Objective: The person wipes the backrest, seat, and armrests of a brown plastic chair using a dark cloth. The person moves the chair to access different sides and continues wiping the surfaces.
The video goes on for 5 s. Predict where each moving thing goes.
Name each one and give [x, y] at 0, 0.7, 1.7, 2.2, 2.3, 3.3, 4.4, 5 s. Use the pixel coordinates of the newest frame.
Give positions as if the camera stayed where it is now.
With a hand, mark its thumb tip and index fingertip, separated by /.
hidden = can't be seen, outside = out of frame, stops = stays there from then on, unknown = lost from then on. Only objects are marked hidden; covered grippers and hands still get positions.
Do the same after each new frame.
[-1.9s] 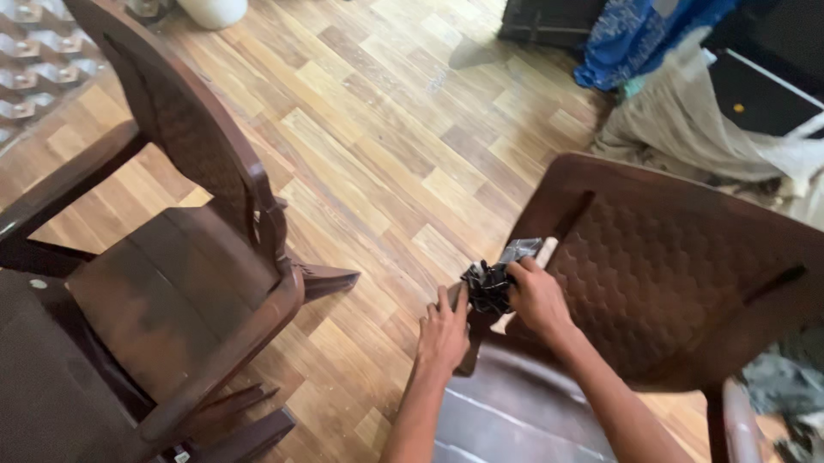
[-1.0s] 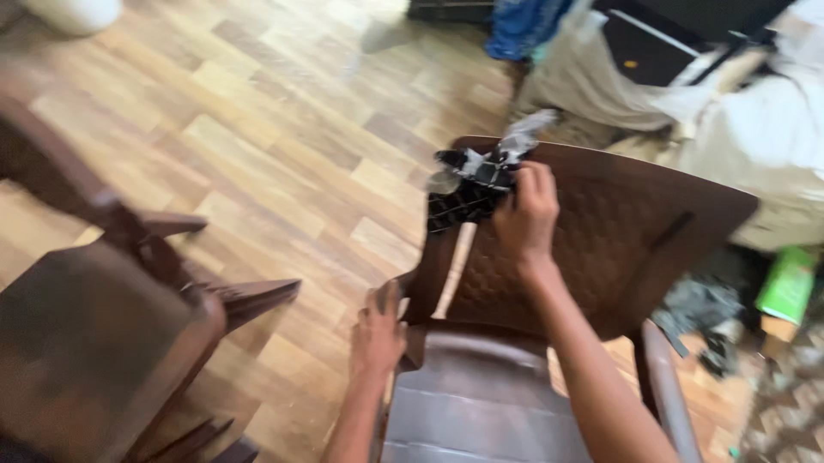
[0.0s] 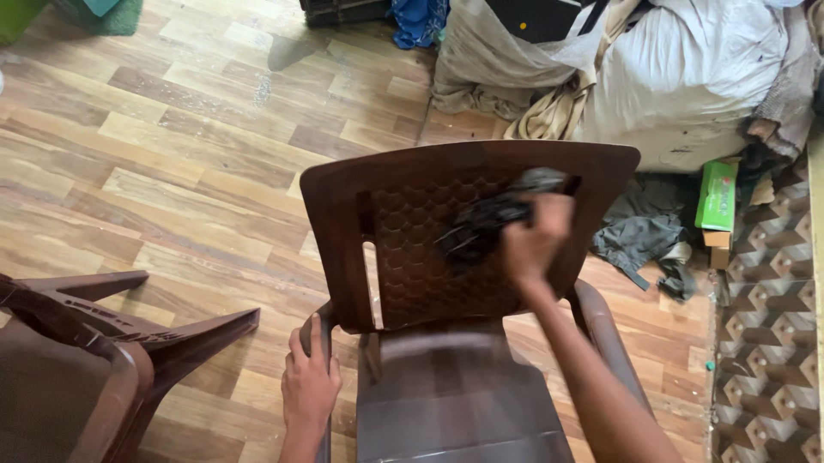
black checked cloth: [492, 221] [501, 316] [399, 334] [445, 323] [413, 325] [390, 213] [360, 225] [343, 193]
right hand: [526, 222]/[525, 200] [521, 302]/[528, 296] [431, 306]/[429, 303] [467, 307]/[471, 310] [423, 324]/[425, 320] [421, 211]/[405, 200] [382, 222]/[367, 202] [372, 208]/[366, 157]

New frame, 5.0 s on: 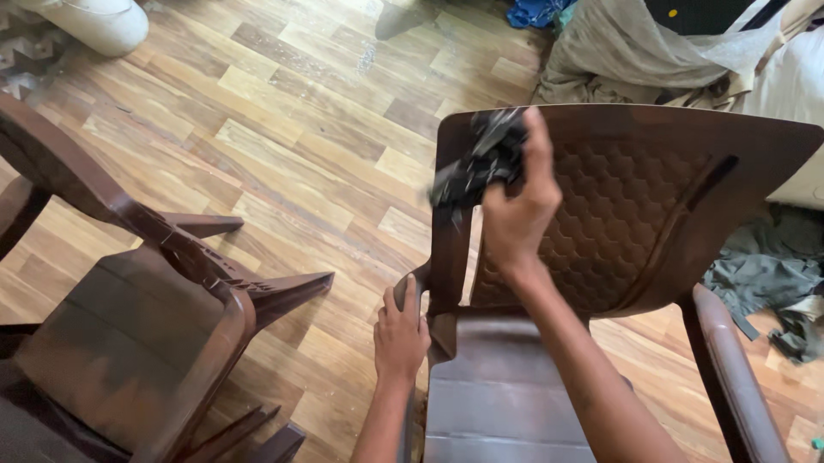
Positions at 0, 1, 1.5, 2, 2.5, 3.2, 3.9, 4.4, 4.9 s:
black checked cloth: [482, 161] [425, 273] [497, 91] [676, 110] [780, 136] [768, 207] [711, 246] [687, 289] [698, 297]
brown plastic armchair: [534, 313] [533, 315] [536, 305] [526, 305] [533, 306] [638, 323] [615, 326] [608, 324] [571, 322]
left hand: [423, 320]/[410, 276] [421, 325]/[405, 280] [420, 319]/[406, 272] [416, 317]/[401, 271] [411, 310]/[405, 268] [729, 149]/[678, 118] [729, 146]/[671, 117] [726, 153]/[718, 93] [487, 297]/[461, 244]
right hand: [505, 183]/[521, 126] [450, 287]/[432, 274] [517, 121]/[521, 95] [697, 123]/[697, 95] [798, 160]/[811, 116] [772, 200]/[780, 201] [724, 248]/[728, 231] [682, 290]/[699, 272] [684, 301]/[709, 279]

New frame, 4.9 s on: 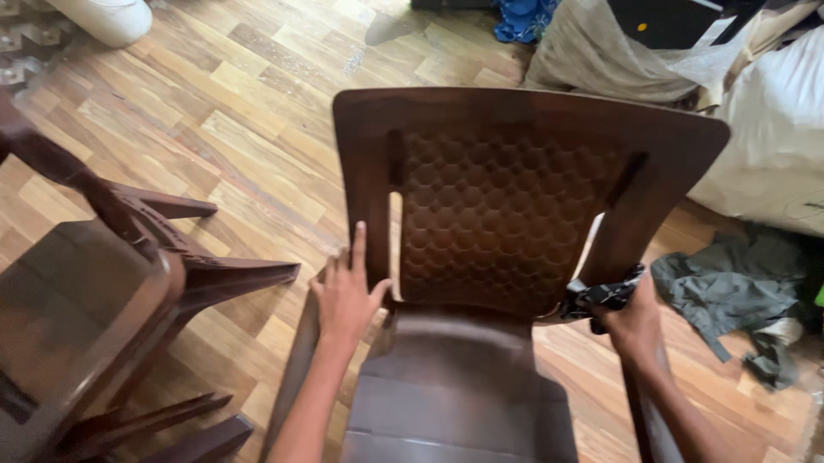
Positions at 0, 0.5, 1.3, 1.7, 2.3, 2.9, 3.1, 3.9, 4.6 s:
black checked cloth: [601, 297] [595, 307] [432, 387] [468, 397] [460, 341] [508, 357] [469, 350] [528, 346] [387, 367]
brown plastic armchair: [466, 313] [447, 311] [462, 310] [459, 315] [451, 312] [455, 315] [450, 316] [445, 310] [443, 314]
left hand: [390, 283]/[358, 225] [358, 280]/[357, 228] [353, 280]/[358, 236] [347, 289]/[359, 248] [345, 291]/[356, 250] [350, 292]/[360, 249] [350, 291]/[359, 247] [354, 289]/[362, 246] [353, 283]/[360, 241]
right hand: [586, 301]/[614, 280] [572, 310]/[626, 293] [411, 430]/[431, 398] [494, 416]/[488, 401] [462, 351]/[469, 348] [514, 356]/[522, 339] [477, 349]/[489, 334] [532, 341]/[551, 341] [395, 368]/[401, 349]

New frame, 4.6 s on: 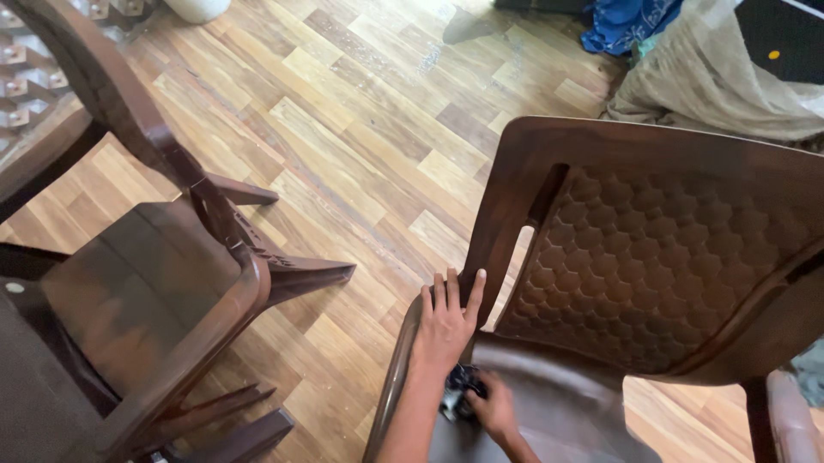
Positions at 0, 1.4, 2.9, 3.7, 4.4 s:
black checked cloth: [461, 390] [613, 398] [581, 369] [629, 393] [537, 398]
brown plastic armchair: [566, 358] [588, 348] [575, 345] [575, 339] [584, 347]
left hand: [459, 308]/[478, 268] [458, 306]/[475, 268] [450, 295]/[472, 256] [462, 279]/[485, 245] [455, 286]/[482, 250]
right hand: [470, 393]/[476, 372] [619, 397]/[622, 396] [556, 379]/[589, 354] [606, 401]/[637, 377] [529, 417]/[540, 382]

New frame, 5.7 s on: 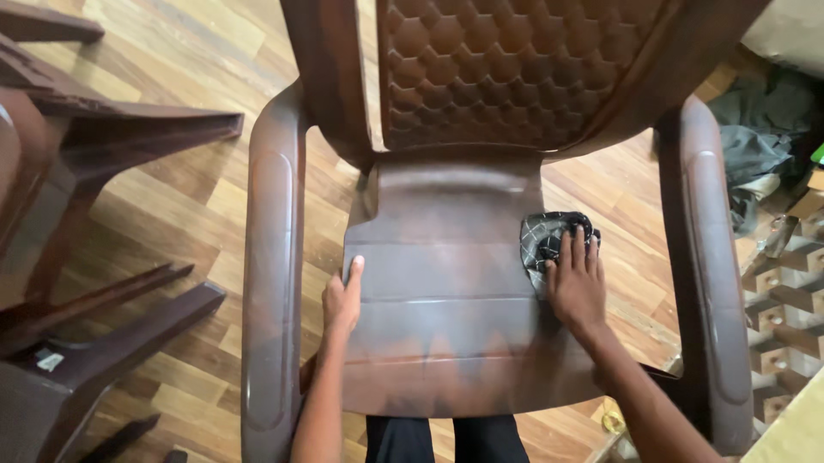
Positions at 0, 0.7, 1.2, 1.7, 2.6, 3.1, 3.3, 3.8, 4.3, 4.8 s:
black checked cloth: [554, 247] [481, 280] [395, 350] [465, 162] [432, 256] [420, 165] [383, 330] [391, 173] [417, 176] [450, 369]
brown plastic armchair: [461, 165] [459, 163] [466, 161] [468, 151] [473, 148] [467, 146] [461, 147] [478, 143] [477, 147] [465, 154]
left hand: [359, 260]/[350, 271] [357, 259]/[356, 264] [368, 251]/[357, 274] [368, 250]/[358, 272] [373, 245]/[357, 272] [368, 245]/[354, 270] [364, 245]/[355, 266] [362, 241]/[362, 260] [350, 239]/[359, 261] [350, 238]/[356, 265]
right hand: [549, 262]/[568, 233] [497, 307]/[494, 291] [440, 382]/[413, 357] [484, 184]/[480, 163] [457, 282]/[448, 263] [448, 200]/[436, 186] [418, 346]/[399, 328] [421, 215]/[409, 199] [445, 207]/[434, 187] [482, 360]/[468, 341]

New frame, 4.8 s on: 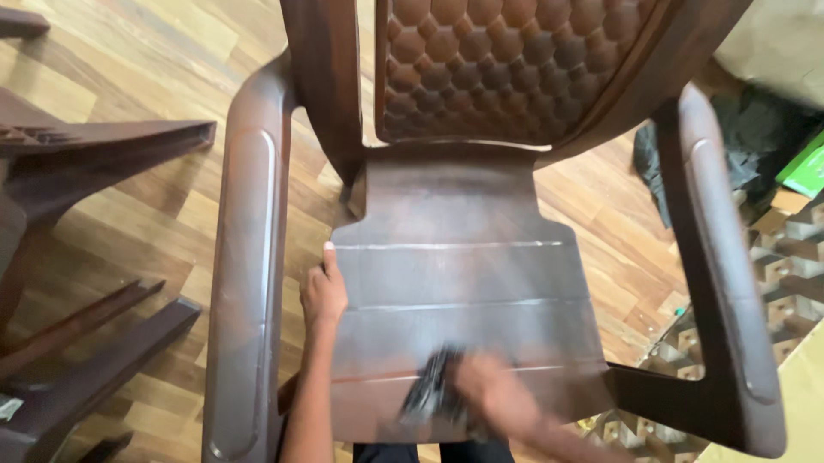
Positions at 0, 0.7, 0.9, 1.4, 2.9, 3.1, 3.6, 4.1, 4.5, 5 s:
black checked cloth: [434, 386] [480, 362] [488, 192] [513, 270] [361, 387] [437, 396] [458, 391] [414, 402] [582, 404] [378, 384]
brown plastic armchair: [453, 161] [458, 159] [456, 156] [459, 158] [453, 167] [452, 174] [447, 178] [451, 200] [459, 215] [459, 204]
left hand: [330, 243]/[335, 273] [335, 240]/[337, 269] [332, 241]/[335, 272] [333, 239]/[333, 269] [327, 230]/[325, 258] [322, 232]/[319, 259] [323, 218]/[316, 237] [349, 292]/[310, 261] [356, 298]/[324, 269] [351, 292]/[320, 255]
right hand: [467, 376]/[453, 356] [507, 362]/[496, 334] [481, 210]/[493, 182] [500, 290]/[517, 255] [339, 442]/[341, 390] [444, 443]/[446, 402] [468, 447]/[464, 411] [425, 458]/[432, 397] [561, 430]/[590, 402] [380, 426]/[394, 361]

